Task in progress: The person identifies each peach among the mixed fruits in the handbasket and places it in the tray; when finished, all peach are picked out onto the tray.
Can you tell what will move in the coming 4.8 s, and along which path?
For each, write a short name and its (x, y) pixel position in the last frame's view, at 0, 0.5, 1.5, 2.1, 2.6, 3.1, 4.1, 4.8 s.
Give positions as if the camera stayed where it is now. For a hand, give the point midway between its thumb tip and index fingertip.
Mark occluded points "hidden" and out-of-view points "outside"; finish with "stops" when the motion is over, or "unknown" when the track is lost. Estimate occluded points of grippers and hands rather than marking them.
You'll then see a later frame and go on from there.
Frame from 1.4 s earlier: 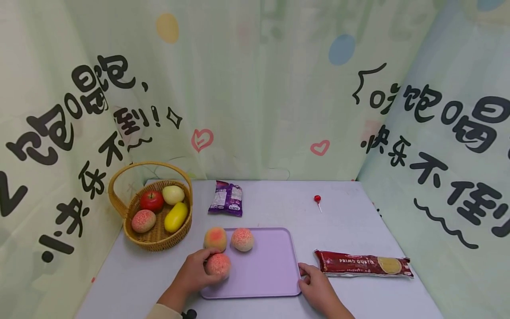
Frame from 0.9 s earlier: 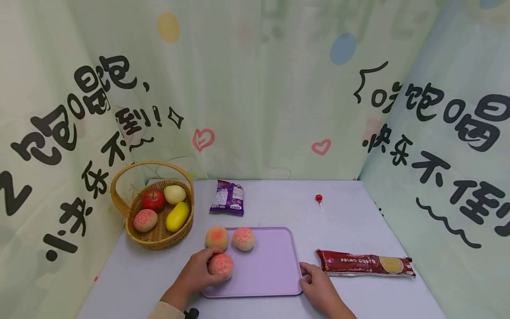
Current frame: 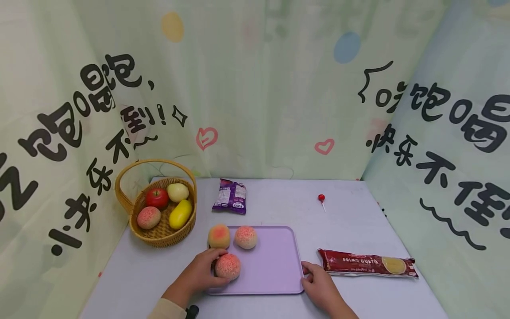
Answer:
left hand: (237, 263) (231, 256) (207, 221) (194, 210) (184, 205) (174, 205) (168, 216) (170, 216)

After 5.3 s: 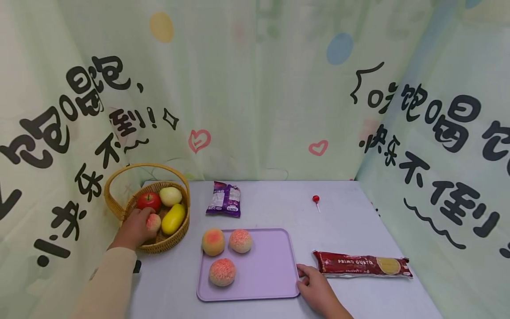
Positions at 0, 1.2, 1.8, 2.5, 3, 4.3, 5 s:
pink speckled peach: (152, 222) (160, 215) (167, 216) (192, 226) (207, 233) (239, 249) (249, 262)
left hand: (165, 220) (172, 213) (182, 214) (205, 225) (220, 232) (250, 248) (258, 260)

